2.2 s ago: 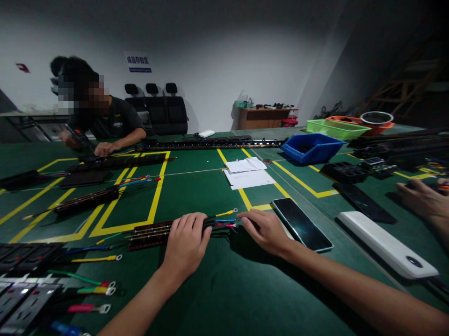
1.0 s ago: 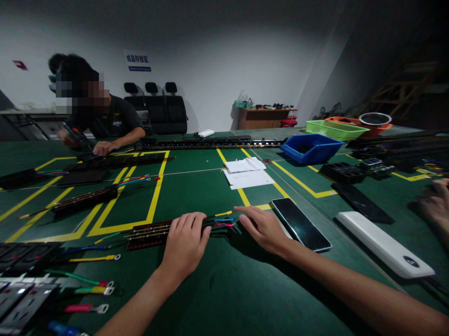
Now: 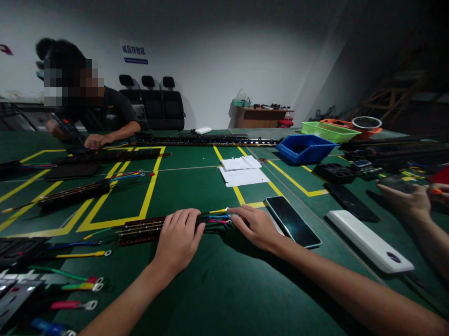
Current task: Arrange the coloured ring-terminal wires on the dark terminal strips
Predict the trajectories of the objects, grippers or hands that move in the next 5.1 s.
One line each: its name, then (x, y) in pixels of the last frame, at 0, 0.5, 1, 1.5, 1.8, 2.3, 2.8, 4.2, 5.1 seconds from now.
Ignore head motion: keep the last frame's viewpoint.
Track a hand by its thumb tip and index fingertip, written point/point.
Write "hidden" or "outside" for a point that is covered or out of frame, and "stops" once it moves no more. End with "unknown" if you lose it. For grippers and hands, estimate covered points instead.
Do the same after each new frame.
right hand: (233, 217)/(227, 213) (233, 216)/(229, 210) (232, 219)/(227, 207) (232, 221)/(227, 199) (236, 213)/(229, 206) (237, 212)/(231, 205) (232, 216)/(227, 211) (230, 224)/(227, 201) (234, 215)/(231, 215)

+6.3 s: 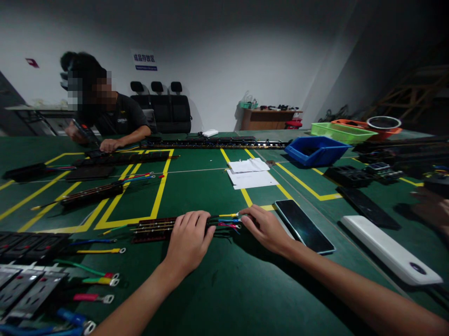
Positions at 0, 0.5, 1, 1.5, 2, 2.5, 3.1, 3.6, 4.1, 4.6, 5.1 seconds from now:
right hand: (242, 217)/(240, 218) (243, 219)/(239, 214) (241, 230)/(236, 201) (237, 230)/(233, 206) (239, 227)/(234, 206) (241, 222)/(234, 209) stops

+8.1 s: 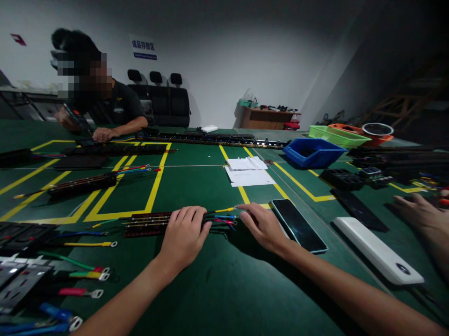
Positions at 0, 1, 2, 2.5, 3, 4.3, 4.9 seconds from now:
right hand: (243, 213)/(237, 206) (237, 217)/(232, 216) (236, 216)/(232, 217) (237, 216)/(233, 217) (237, 216)/(233, 217) (238, 216)/(233, 216) (241, 213)/(236, 208)

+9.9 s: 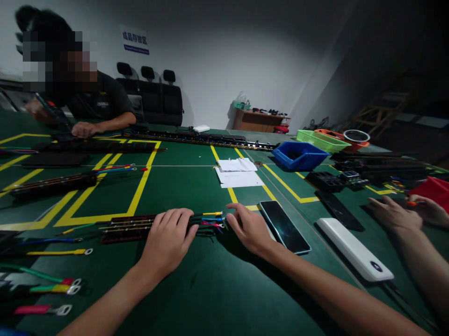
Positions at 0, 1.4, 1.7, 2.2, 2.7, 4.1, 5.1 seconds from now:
right hand: (228, 214)/(226, 209) (232, 214)/(226, 208) (223, 222)/(218, 220) (227, 219)/(218, 210) (218, 218)/(216, 218) (226, 214)/(220, 201) (228, 217)/(221, 203)

